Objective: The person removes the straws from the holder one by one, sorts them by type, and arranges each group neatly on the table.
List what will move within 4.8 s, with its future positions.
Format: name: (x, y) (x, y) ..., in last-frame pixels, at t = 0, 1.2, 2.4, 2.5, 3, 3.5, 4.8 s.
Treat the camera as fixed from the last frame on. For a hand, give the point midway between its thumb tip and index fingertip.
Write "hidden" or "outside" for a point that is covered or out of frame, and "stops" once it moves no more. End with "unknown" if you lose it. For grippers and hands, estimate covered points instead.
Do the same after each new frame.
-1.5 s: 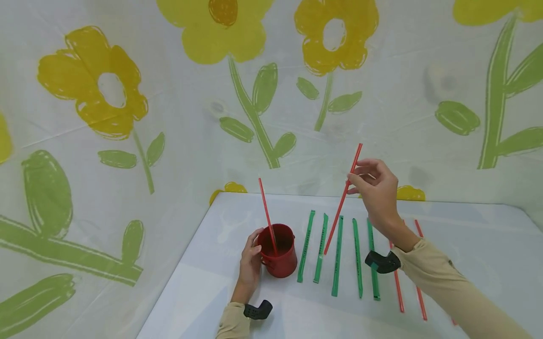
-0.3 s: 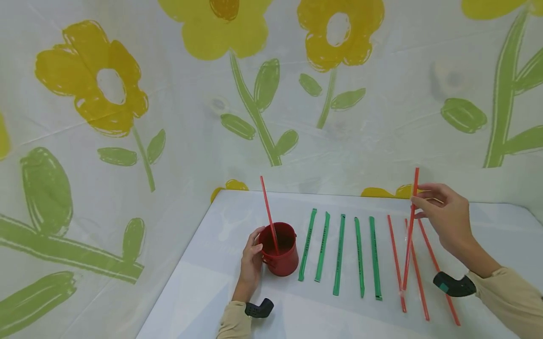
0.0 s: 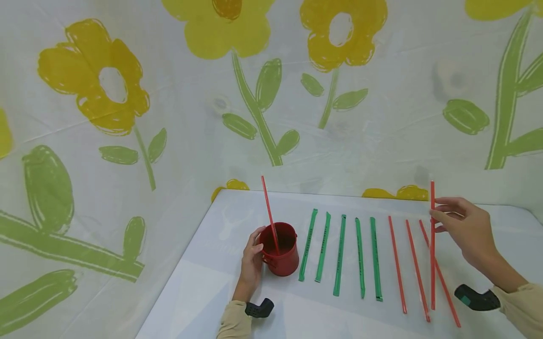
red straw: (433, 245) (448, 277) (460, 282) stops
right hand: (434, 205) (449, 244) (413, 222) (407, 221) (384, 214) (361, 210) (306, 203)

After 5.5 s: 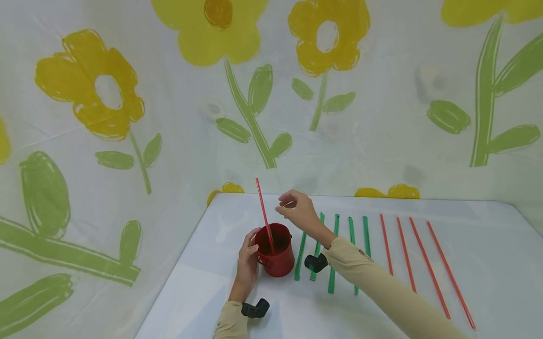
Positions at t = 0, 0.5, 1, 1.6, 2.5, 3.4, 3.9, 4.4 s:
red straw: (266, 216) (266, 216) (265, 216) (274, 208) (290, 194) (321, 179) (340, 185) (355, 191)
right hand: (276, 205) (265, 207) (262, 211) (270, 204) (288, 182) (321, 167) (341, 173) (356, 176)

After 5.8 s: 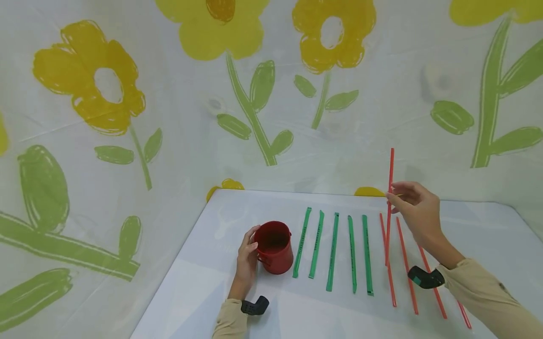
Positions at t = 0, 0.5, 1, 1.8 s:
red straw: (389, 207) (405, 215) (417, 226) (443, 241)
right hand: (390, 191) (404, 198) (415, 206) (439, 217)

